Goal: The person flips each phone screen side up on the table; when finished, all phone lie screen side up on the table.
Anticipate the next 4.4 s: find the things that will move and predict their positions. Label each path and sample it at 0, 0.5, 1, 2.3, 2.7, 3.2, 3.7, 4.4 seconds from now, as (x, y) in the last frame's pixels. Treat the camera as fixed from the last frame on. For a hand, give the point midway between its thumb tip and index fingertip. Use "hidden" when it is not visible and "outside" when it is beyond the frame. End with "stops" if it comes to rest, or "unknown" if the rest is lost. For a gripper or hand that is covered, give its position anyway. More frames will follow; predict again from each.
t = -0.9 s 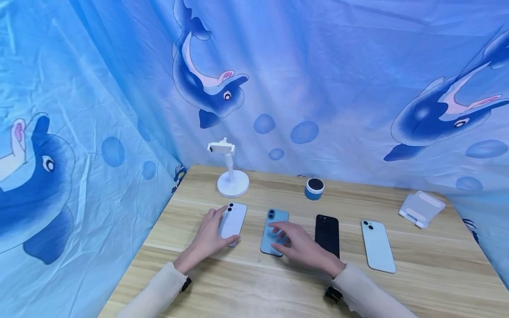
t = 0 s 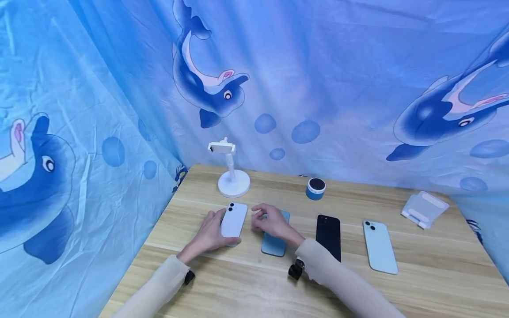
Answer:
right hand: (247, 217) (243, 215) (242, 214) (243, 215) (242, 213) (241, 214) (240, 212) (235, 212)

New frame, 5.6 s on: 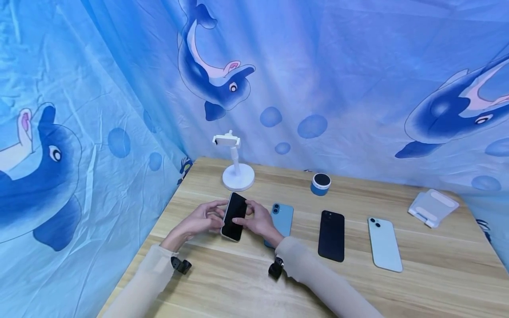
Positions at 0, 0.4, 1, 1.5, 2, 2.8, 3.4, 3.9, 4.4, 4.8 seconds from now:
left hand: (220, 215) (218, 217) (220, 219) (220, 219) (221, 219) (223, 214) (249, 218) (264, 224) (267, 225) (269, 226)
right hand: (235, 210) (235, 212) (237, 212) (237, 212) (237, 214) (240, 216) (267, 215) (283, 218) (286, 223) (285, 226)

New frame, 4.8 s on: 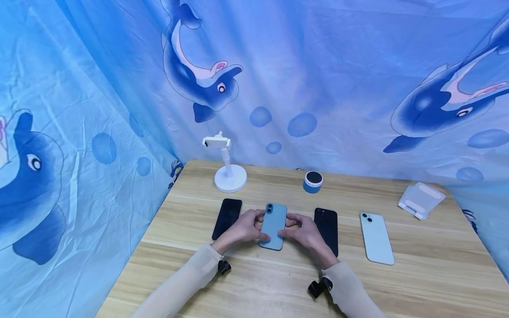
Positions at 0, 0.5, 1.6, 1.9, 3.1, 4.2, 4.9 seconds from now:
left hand: (263, 226) (268, 227) (272, 228) (272, 228) (275, 224) (275, 220) (266, 222)
right hand: (279, 225) (281, 222) (284, 220) (284, 221) (281, 215) (277, 216) (272, 219)

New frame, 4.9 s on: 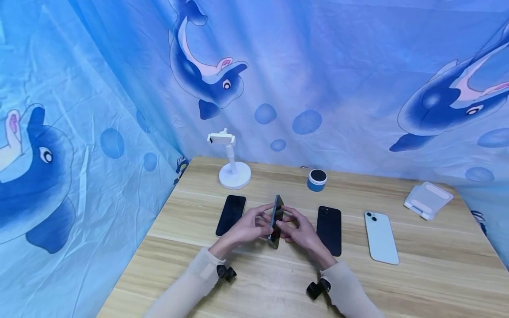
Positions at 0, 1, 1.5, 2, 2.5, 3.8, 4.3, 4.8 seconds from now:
blue smartphone: (276, 221) (270, 223) (269, 223) stops
left hand: (269, 218) (256, 224) (255, 224) (252, 224) (253, 224) (289, 220) (308, 228) (316, 228)
right hand: (276, 216) (271, 221) (270, 220) (268, 219) (268, 218) (302, 218) (331, 222) (338, 226)

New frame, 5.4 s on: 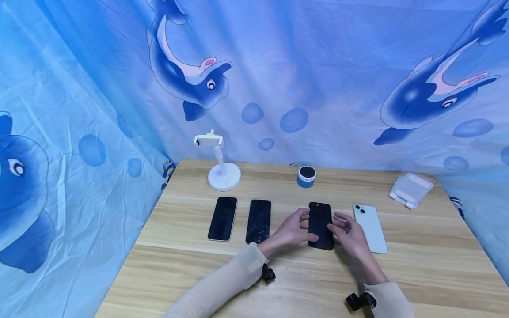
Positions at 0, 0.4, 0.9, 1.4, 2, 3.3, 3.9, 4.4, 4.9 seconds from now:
black smartphone: (321, 225) (321, 226) (320, 225) (319, 223) (318, 221) (312, 218) (307, 219) (302, 219) (300, 221)
left hand: (312, 225) (312, 227) (315, 226) (318, 229) (321, 230) (313, 223) (306, 222) (296, 223) (288, 226)
right hand: (330, 221) (331, 221) (330, 221) (330, 223) (327, 220) (315, 214) (308, 215) (300, 217) (298, 220)

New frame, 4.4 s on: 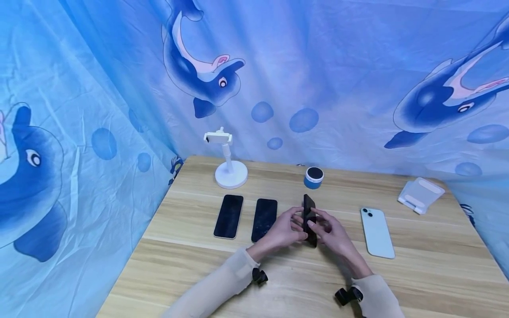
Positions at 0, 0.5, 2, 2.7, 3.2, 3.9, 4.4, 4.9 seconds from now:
left hand: (303, 224) (295, 226) (291, 232) (292, 233) (297, 228) (332, 232) (352, 229) (364, 233)
right hand: (307, 218) (304, 221) (304, 227) (305, 229) (308, 228) (339, 230) (369, 229) (389, 228)

